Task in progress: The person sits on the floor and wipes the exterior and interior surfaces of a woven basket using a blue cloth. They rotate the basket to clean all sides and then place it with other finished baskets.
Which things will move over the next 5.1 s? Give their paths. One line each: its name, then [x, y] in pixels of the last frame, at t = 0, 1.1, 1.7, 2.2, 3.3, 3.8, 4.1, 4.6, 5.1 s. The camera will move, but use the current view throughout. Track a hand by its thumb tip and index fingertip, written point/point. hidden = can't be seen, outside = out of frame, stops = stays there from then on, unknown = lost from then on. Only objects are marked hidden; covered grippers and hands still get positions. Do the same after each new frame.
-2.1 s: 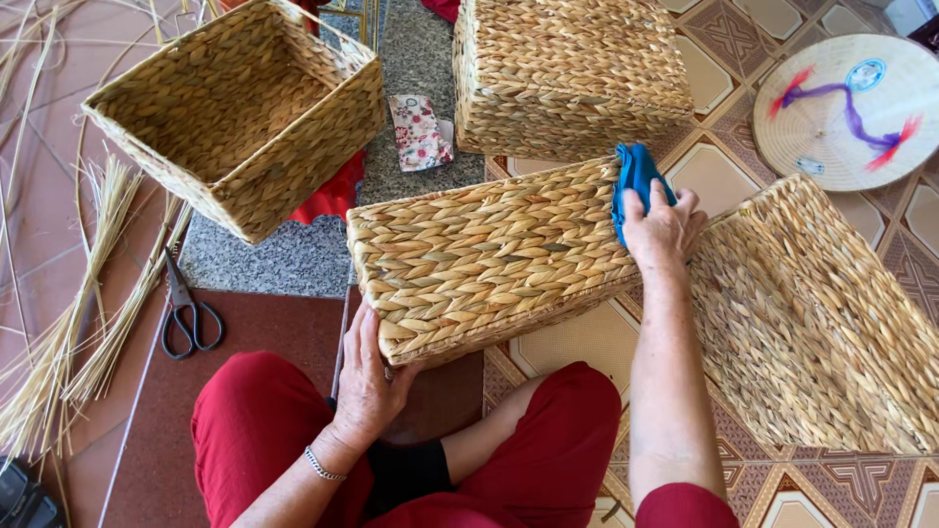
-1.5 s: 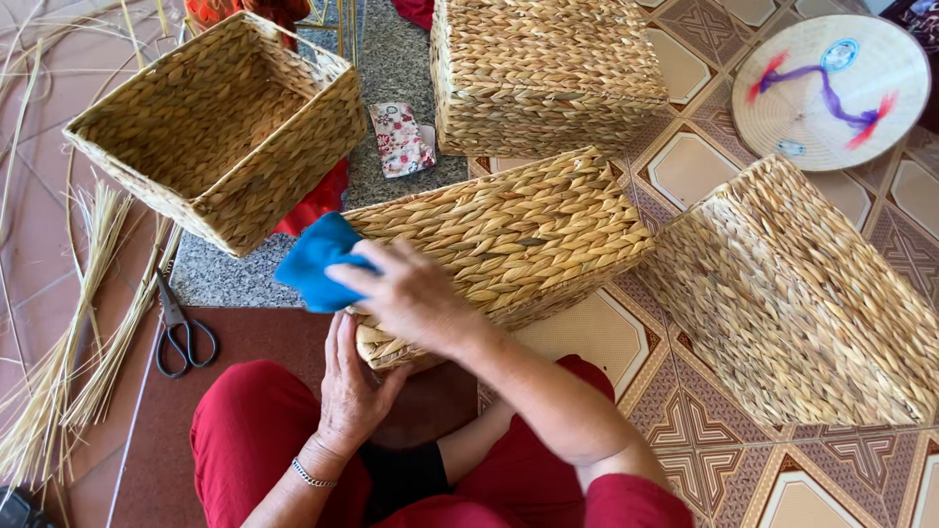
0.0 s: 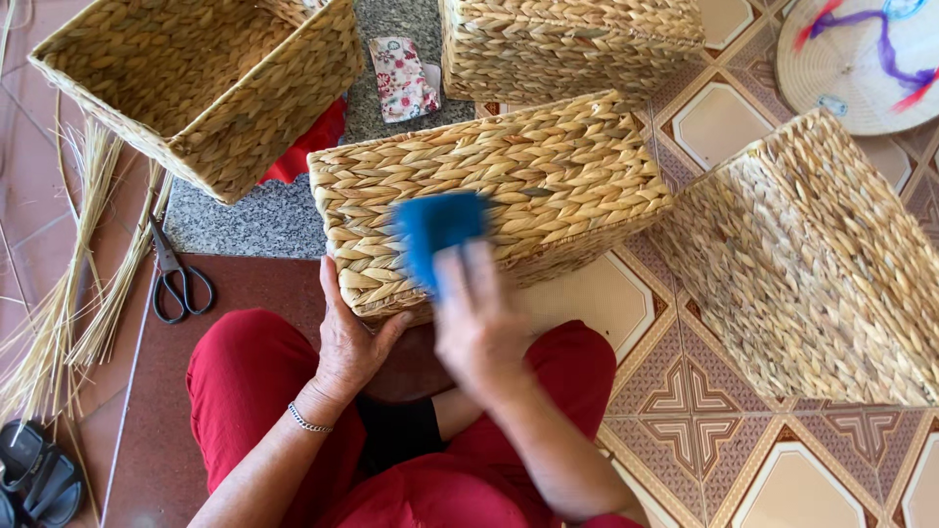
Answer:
rectangular woven basket: [484, 202] [491, 195] [476, 203] [489, 203] [541, 182] [485, 131] [519, 135] [552, 209] [546, 221]
blue cloth: [440, 235] [371, 278] [605, 210] [440, 271] [754, 198] [506, 210] [487, 239] [595, 200] [715, 123]
left hand: [396, 312]/[333, 267] [385, 311]/[329, 262] [406, 312]/[324, 252] [396, 320]/[329, 257] [376, 293]/[364, 245] [384, 270]/[379, 249] [272, 90]/[278, 65] [454, 101]/[456, 136] [443, 104]/[442, 156]
right hand: [451, 298]/[454, 258] [413, 322]/[372, 304] [588, 257]/[617, 205] [484, 295]/[458, 279] [732, 235]/[774, 182] [558, 276]/[533, 222] [536, 308]/[499, 256] [555, 311]/[591, 233] [681, 168]/[709, 125]

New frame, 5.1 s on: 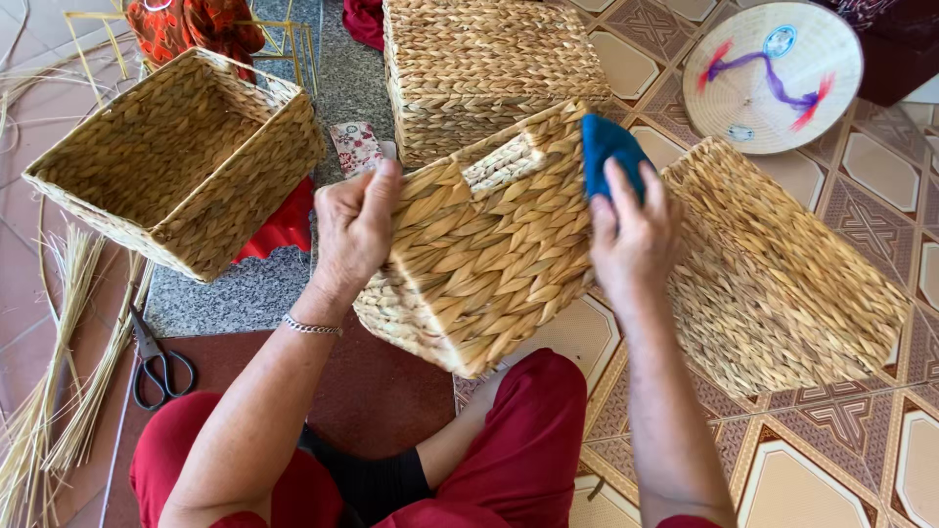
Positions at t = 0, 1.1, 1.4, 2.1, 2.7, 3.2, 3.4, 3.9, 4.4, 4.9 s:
rectangular woven basket: [477, 242] [493, 225] [455, 241] [472, 195] [465, 188] [449, 201] [442, 213] [443, 209] [446, 209] [339, 220]
blue cloth: [612, 158] [426, 224] [588, 92] [468, 223] [380, 267] [598, 133] [519, 171] [561, 110] [607, 243] [520, 260]
left hand: [390, 166]/[397, 207] [382, 167]/[408, 191] [403, 185]/[404, 226] [353, 135]/[359, 180] [328, 129]/[331, 175] [361, 147]/[360, 179] [354, 146]/[365, 170] [358, 157]/[356, 194] [295, 145]/[307, 168] [149, 176]/[157, 178]
right hand: [595, 196]/[608, 161] [420, 291]/[400, 261] [576, 135]/[580, 105] [482, 269]/[483, 239] [398, 325]/[388, 297] [594, 155]/[609, 124] [511, 217]/[511, 186] [560, 141]/[571, 105] [598, 196]/[594, 181] [514, 243]/[512, 223]

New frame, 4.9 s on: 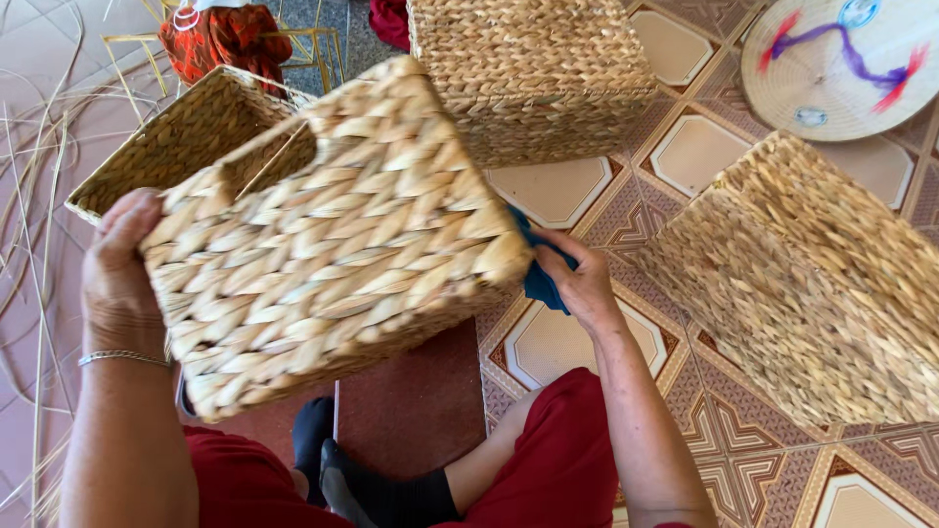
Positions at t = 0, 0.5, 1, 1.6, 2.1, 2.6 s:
rectangular woven basket: [337, 242] [272, 270] [295, 277] [277, 300] [389, 302] [433, 288]
blue cloth: [543, 267] [460, 251] [408, 245] [489, 257] [594, 226] [602, 227]
left hand: [148, 206]/[156, 207] [59, 258]/[81, 251] [71, 269]/[94, 272] [28, 296]/[71, 291] [208, 267]/[254, 266] [273, 248]/[305, 252]
right hand: [536, 249]/[533, 226] [461, 273]/[461, 246] [416, 274]/[409, 244] [489, 263]/[492, 235] [583, 251]/[608, 207] [596, 244]/[613, 214]

